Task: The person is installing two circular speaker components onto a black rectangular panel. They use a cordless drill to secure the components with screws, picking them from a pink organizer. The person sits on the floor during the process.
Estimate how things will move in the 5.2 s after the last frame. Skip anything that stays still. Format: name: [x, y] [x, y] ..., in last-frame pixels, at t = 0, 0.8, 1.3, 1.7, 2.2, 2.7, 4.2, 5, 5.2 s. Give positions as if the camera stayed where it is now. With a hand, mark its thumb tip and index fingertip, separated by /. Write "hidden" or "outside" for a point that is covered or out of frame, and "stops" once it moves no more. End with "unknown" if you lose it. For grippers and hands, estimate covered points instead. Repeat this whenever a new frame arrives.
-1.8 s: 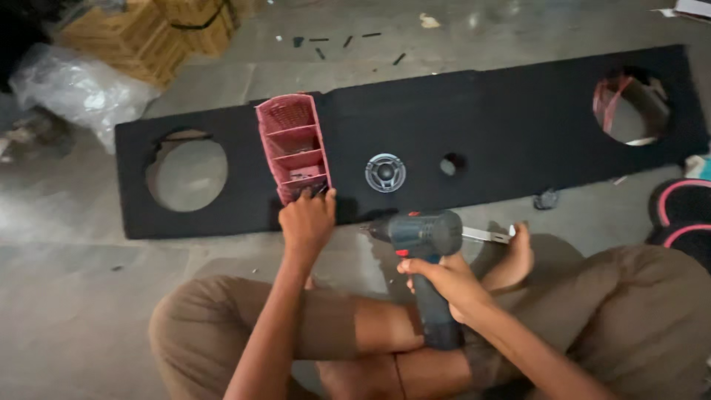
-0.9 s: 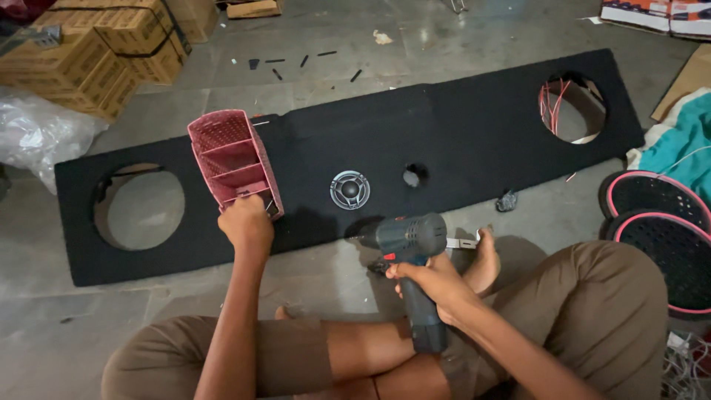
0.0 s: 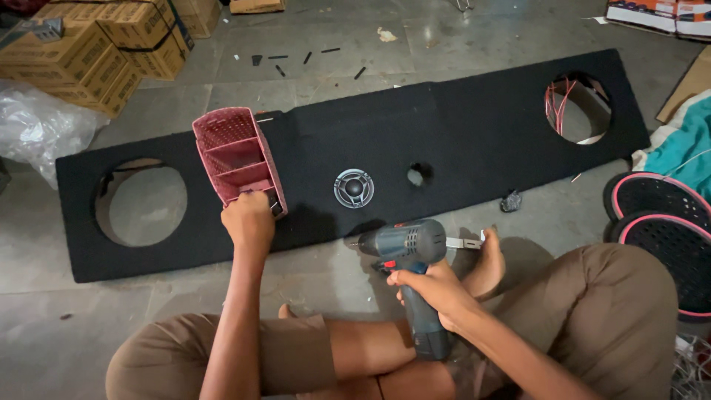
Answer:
cordless drill: [413, 260] [395, 182] [408, 184] [408, 181] [406, 182] [413, 179] [403, 187] [407, 180] [408, 179]
pink plastic organizer: [239, 161] [229, 162] [212, 165] stops
left hand: [258, 201]/[259, 205] [252, 206]/[250, 215] [289, 181]/[286, 196] [338, 180]/[346, 177] [337, 171]/[344, 172] [347, 164]/[352, 167] [349, 182]/[350, 175] [329, 178]/[321, 173] [355, 195]/[338, 166]
right hand: [394, 277]/[394, 267] [376, 195]/[379, 163] [393, 200]/[391, 178] [393, 196]/[390, 181] [393, 200]/[389, 187] [399, 197]/[396, 180] [392, 205]/[391, 191] [393, 199]/[394, 183] [394, 196]/[392, 184]

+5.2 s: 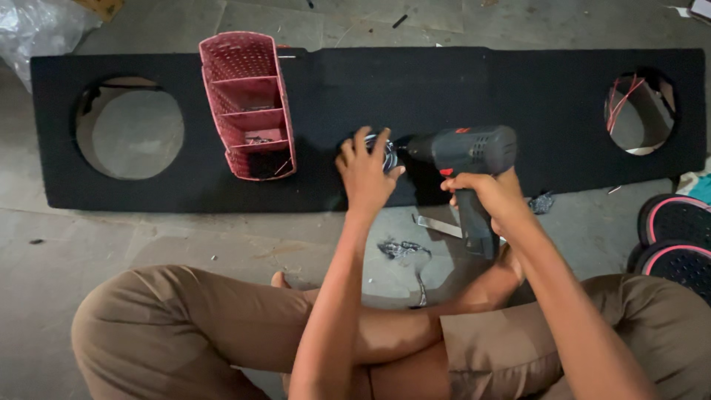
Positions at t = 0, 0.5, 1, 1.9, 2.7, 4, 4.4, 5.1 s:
cordless drill: [471, 167] [473, 165] [475, 166] [475, 164] [465, 170] [463, 154] [465, 137] [444, 143]
left hand: [399, 172]/[386, 136] [397, 172]/[390, 149] [399, 170]/[391, 149] [398, 169]/[390, 149] [397, 170]/[390, 148] [394, 179]/[367, 136] [398, 180]/[367, 143] [398, 181]/[367, 144]
right hand: [451, 183]/[450, 168] [455, 180]/[452, 166] [457, 179]/[455, 168] [458, 178]/[452, 169] [447, 186]/[447, 165] [440, 174]/[442, 144] [438, 164]/[441, 144] [438, 171]/[442, 160]

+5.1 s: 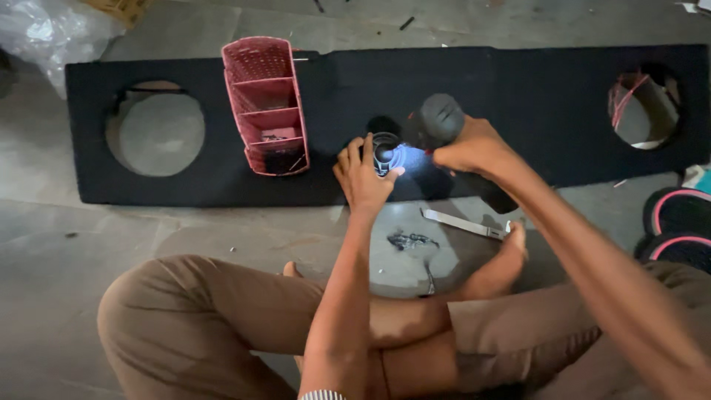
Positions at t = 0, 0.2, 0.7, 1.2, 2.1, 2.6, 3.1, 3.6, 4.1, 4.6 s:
cordless drill: [444, 133] [444, 135] [434, 137] [431, 137] [423, 143] [494, 173] [491, 172] [488, 171] stops
left hand: [401, 172]/[370, 136] [400, 171]/[370, 136] [400, 172]/[369, 137] [401, 173]/[370, 139] [400, 173]/[368, 137] [400, 174]/[368, 136] [400, 176]/[369, 138] [391, 165]/[369, 141] [283, 163]/[276, 170] [283, 164]/[277, 167]
right hand: [439, 161]/[443, 150] [439, 163]/[436, 147] [437, 162]/[445, 161] [436, 161]/[445, 149] [436, 164]/[444, 143] [469, 194]/[471, 175] stops

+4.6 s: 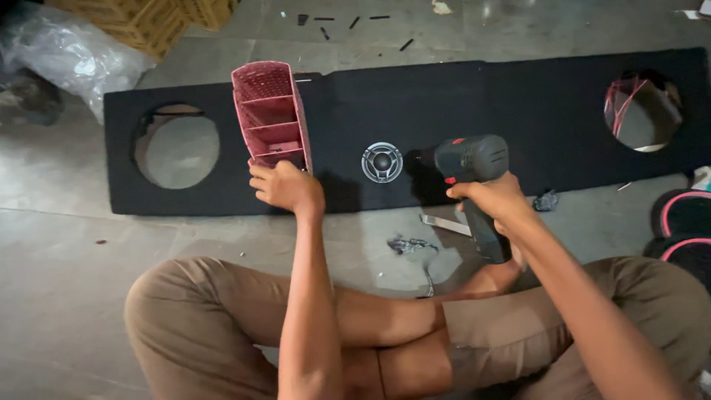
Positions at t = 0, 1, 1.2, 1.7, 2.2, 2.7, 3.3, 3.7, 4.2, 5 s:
cordless drill: [473, 173] [470, 178] [462, 182] [451, 181] [438, 184] [437, 186] [424, 184] [423, 180] [425, 171] [425, 170]
left hand: [288, 171]/[284, 174] [290, 144]/[285, 148] [338, 124]/[336, 122] [366, 157]/[369, 160] [374, 158]/[381, 157] [372, 155]/[378, 156] [372, 162]/[381, 153] [372, 158]/[380, 151] [367, 155]/[376, 151] [365, 157]/[374, 155]
right hand: [453, 193]/[458, 175] [448, 196]/[452, 179] [443, 199]/[446, 181] [432, 198]/[435, 185] [417, 199]/[420, 184] [415, 203]/[419, 191] [407, 199]/[409, 188] [406, 194]/[411, 186] [407, 188]/[410, 176] [410, 187]/[411, 179]

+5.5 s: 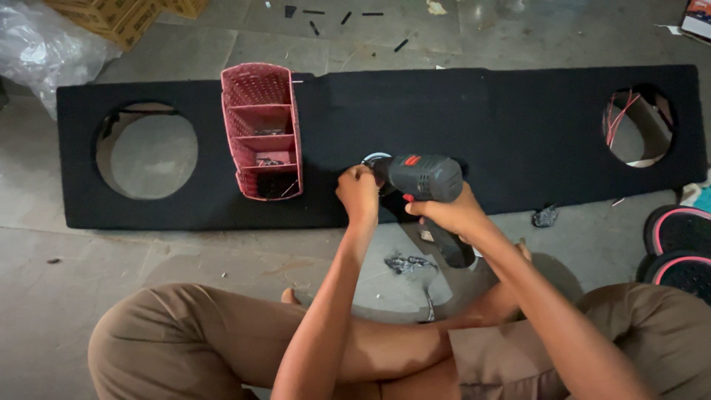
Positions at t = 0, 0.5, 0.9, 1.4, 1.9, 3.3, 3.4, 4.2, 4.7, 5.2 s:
cordless drill: [428, 191] [427, 188] [427, 190] [427, 190] [425, 190] [426, 183] [425, 180] [408, 142] [396, 145] [390, 145]
left hand: [363, 169]/[374, 172] [364, 165]/[368, 166] [365, 164]/[368, 166] [363, 165]/[368, 169] [362, 163]/[367, 165] [359, 168]/[362, 162] [357, 169]/[361, 162] [351, 107]/[365, 94] [392, 107]/[399, 128] [385, 110]/[397, 129]
right hand: [412, 210]/[413, 198] [411, 207]/[413, 198] [411, 210]/[412, 200] [410, 209]/[412, 200] [409, 209]/[411, 199] [406, 201]/[409, 188] [406, 198]/[409, 185] [402, 177]/[399, 165] stops

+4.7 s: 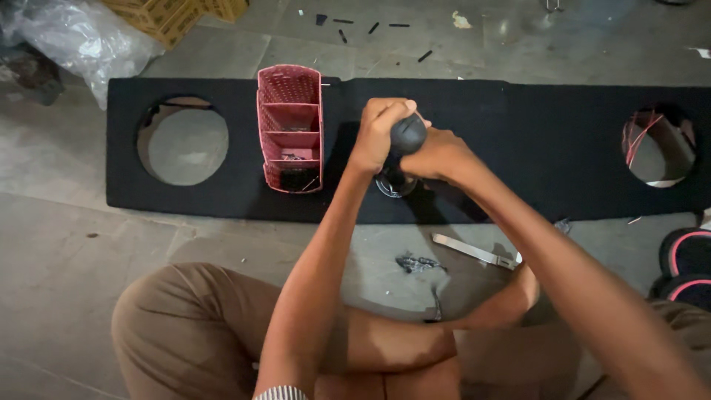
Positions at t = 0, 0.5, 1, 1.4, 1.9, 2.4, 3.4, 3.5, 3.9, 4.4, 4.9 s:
cordless drill: [410, 142] [405, 142] [405, 143] [405, 142] [402, 146] [400, 149] [401, 147] [401, 144] [407, 150] [437, 195] [452, 199]
left hand: [408, 105]/[413, 125] [401, 108]/[411, 127] [401, 107]/[416, 123] [402, 108]/[416, 123] [396, 113]/[411, 126] [395, 115]/[408, 127] [393, 116]/[407, 127] [394, 115]/[408, 126] [403, 121]/[413, 132] [291, 152]/[283, 158] [302, 178]/[298, 182]
right hand: [408, 168]/[416, 165] [410, 172]/[415, 164] [412, 170]/[416, 168] [410, 170]/[416, 167] [410, 174]/[417, 171] [411, 176]/[419, 170] [415, 175]/[420, 167] [410, 173]/[418, 159] [412, 178]/[421, 171] [434, 215]/[431, 201] [441, 216]/[439, 202]

